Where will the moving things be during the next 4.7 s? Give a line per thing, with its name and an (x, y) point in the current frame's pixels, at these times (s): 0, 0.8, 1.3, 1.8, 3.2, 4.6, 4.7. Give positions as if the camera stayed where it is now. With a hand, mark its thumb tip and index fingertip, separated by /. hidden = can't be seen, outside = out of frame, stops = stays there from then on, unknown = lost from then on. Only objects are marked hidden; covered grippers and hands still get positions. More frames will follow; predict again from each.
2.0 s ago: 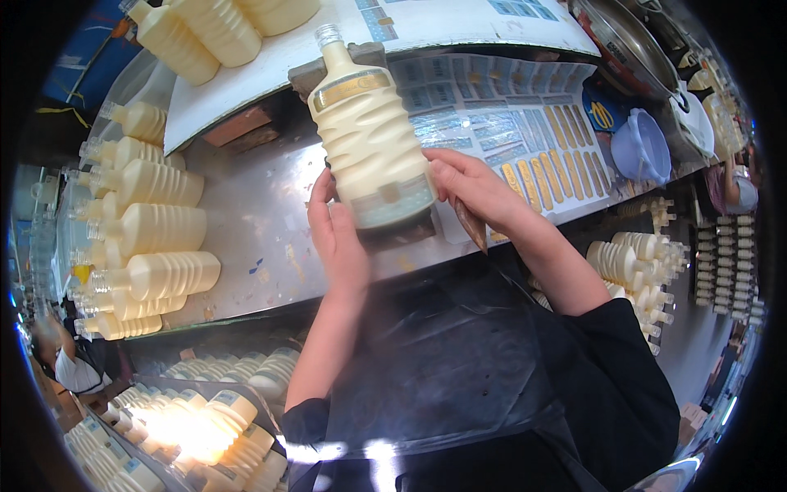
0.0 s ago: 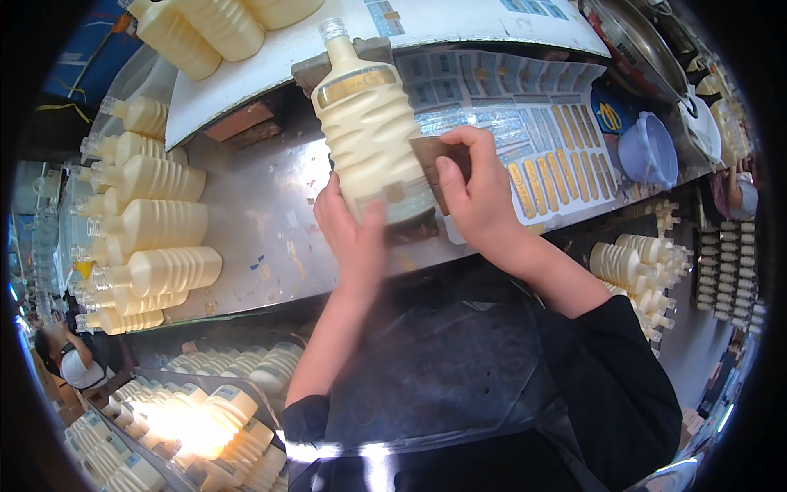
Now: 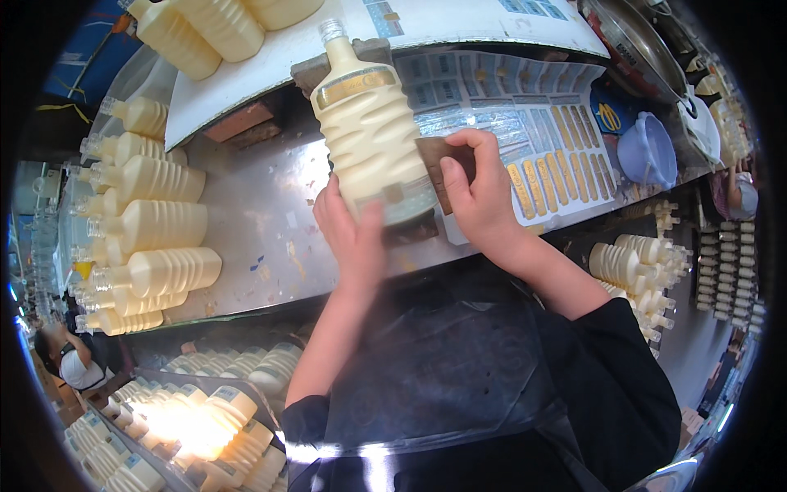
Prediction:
brown flat scraper: (444, 165) hidden hidden hidden (385, 231) (440, 152) (441, 152)
left hand: (375, 203)/(332, 174) (394, 216)/(343, 174) (397, 210)/(354, 171) (390, 209)/(355, 173) (360, 203)/(334, 173) (396, 234)/(359, 185) (392, 225)/(344, 178)
right hand: (441, 162)/(446, 138) (427, 239)/(409, 235) (410, 247)/(394, 228) (423, 246)/(392, 230) (427, 233)/(410, 229) (443, 158)/(445, 128) (444, 156)/(446, 125)

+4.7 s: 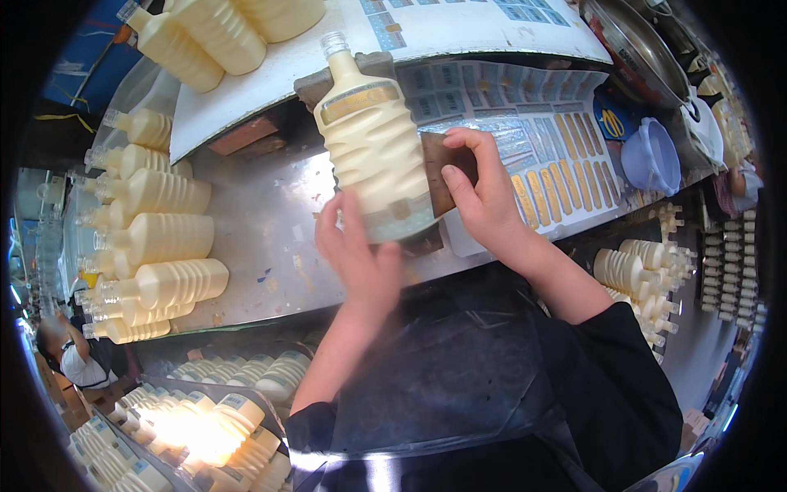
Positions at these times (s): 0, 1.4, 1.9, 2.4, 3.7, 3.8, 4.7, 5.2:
cream ribbed bottle with gold label: (373, 148) (383, 146) (380, 144) (373, 147) (373, 217) (353, 267) outside outside
brown flat scraper: (446, 167) hidden hidden (453, 187) (502, 189) (498, 162) (244, 212) (268, 185)
left hand: (398, 239)/(351, 192) (412, 219)/(351, 182) (413, 220)/(360, 188) (393, 231)/(342, 194) (372, 213)/(327, 167) (366, 281)/(311, 247) unknown
right hand: (450, 171)/(451, 140) (434, 242)/(427, 233) (415, 232)/(396, 207) (458, 177)/(458, 153) (432, 139)/(409, 154) (419, 108)/(394, 133) (184, 230)/(213, 238) (214, 201)/(237, 206)

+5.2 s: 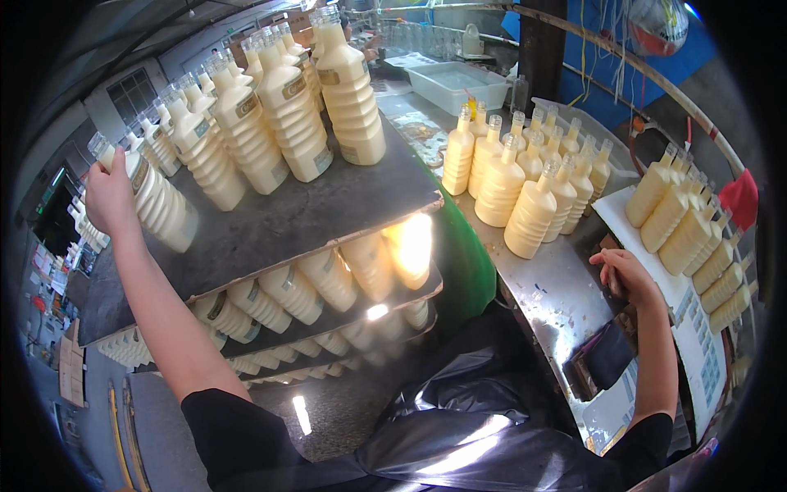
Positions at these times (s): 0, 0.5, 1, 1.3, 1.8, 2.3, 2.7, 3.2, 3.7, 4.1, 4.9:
cream ribbed bottle: (531, 215) (531, 215) (531, 215) (531, 215) (532, 214) (609, 267) (626, 343) (616, 343) (608, 342) (612, 344) (622, 338)
brown flat scraper: (615, 283) (614, 300) (643, 329) (656, 363) (660, 372) (640, 392) (620, 397) (651, 418) hidden hidden (639, 452)
left hand: (120, 148)/(109, 166) (138, 141)/(126, 156) unknown
right hand: (604, 250)/(595, 264) (601, 268)/(591, 280) (646, 289)/(629, 306) (666, 338)/(653, 342) (666, 370)/(663, 356) (650, 358)/(648, 357) (630, 355)/(633, 348) (672, 386)/(668, 381) unknown

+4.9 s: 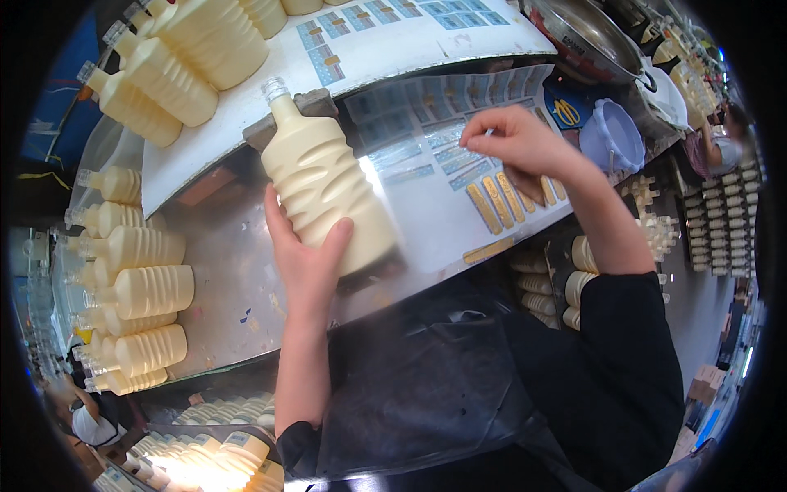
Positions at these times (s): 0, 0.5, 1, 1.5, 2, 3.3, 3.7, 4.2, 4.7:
cream ribbed bottle: (327, 188) (330, 185) (332, 182) (337, 180) (337, 185) (339, 198) stops
brown flat scraper: (526, 183) hidden hidden hidden (428, 170) hidden (412, 162) (390, 186) (392, 179)
blue patterned decal strip: hidden (413, 194) (416, 224) (430, 263) (331, 118) (308, 152) stops
left hand: (347, 220)/(275, 187) (334, 229)/(284, 202) (336, 232)/(290, 202) (340, 233)/(296, 201) (330, 230)/(287, 201) (280, 159)/(276, 150) (271, 164)/(274, 151) (274, 170)/(272, 155) (262, 171)/(267, 154)
right hand: (469, 149)/(464, 148) (450, 224)/(435, 207) (446, 259)/(437, 230) (458, 281)/(455, 270) (358, 133)/(349, 134) (360, 136)/(332, 133) (375, 126)/(359, 114) (332, 137)/(331, 137) (336, 125)/(330, 129)

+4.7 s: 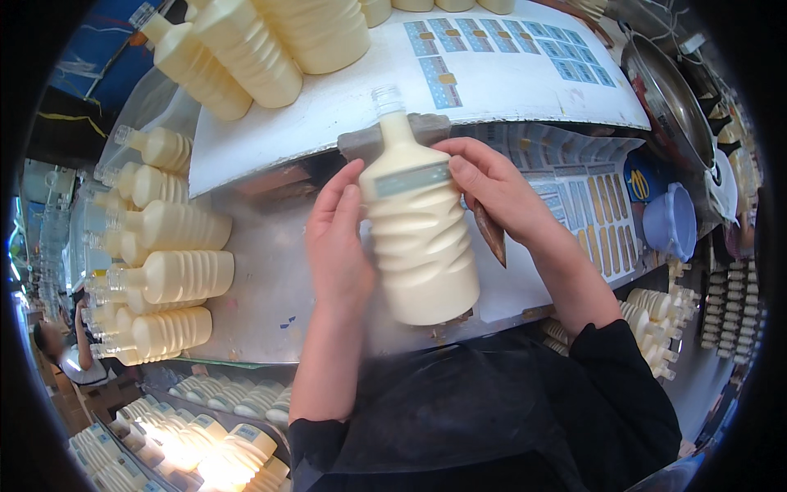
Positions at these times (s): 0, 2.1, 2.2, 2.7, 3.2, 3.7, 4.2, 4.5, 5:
brown flat scraper: (489, 231) (507, 228) (508, 227) (513, 269) (509, 266) (487, 238) (485, 241) (496, 230) (490, 236)
left hand: (350, 184)/(355, 163) (390, 199)/(365, 174) (389, 203)/(359, 175) (420, 240)/(381, 189) (417, 240)/(376, 185) (365, 184)/(364, 168) stops
right hand: (447, 158)/(432, 154) (460, 161)/(450, 156) (468, 158)/(455, 156) (476, 209)/(452, 204) (469, 206)/(441, 187) (437, 163)/(434, 157) (436, 170)/(437, 160) (447, 157)/(436, 155) (446, 163)/(430, 158)

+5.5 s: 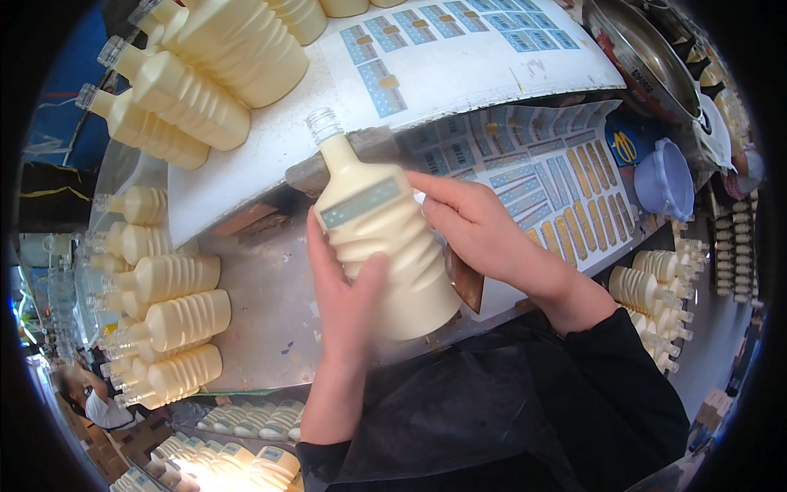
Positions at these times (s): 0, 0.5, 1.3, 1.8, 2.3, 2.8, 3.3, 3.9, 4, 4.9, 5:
brown flat scraper: (466, 279) (460, 251) (456, 244) (467, 287) (471, 278) (470, 250) (460, 242) (470, 238) (476, 237) (469, 245) (467, 244)
blue patterned decal strip: (360, 203) (362, 203) (365, 201) (360, 205) (372, 199) (375, 198) (373, 202) (380, 198) (383, 197) (369, 201) (367, 203)
left hand: (378, 256)/(318, 207) (346, 234)/(303, 202) (326, 215)/(316, 192) (382, 258)/(324, 203) (398, 254)/(323, 209) (333, 221)/(314, 194) (336, 210)/(327, 193) (327, 226)/(325, 198) (332, 229)/(330, 200) (341, 233)/(315, 199) (328, 227)/(316, 199)
right hand: (425, 202)/(397, 179) (403, 184)/(401, 172) (396, 176)/(394, 169) (433, 213)/(414, 184) (438, 212)/(414, 179) (415, 187)/(405, 159) (397, 183)/(402, 166) (408, 170)/(403, 162) (417, 168)/(411, 164) (415, 178)/(400, 163) (408, 178)/(396, 166)

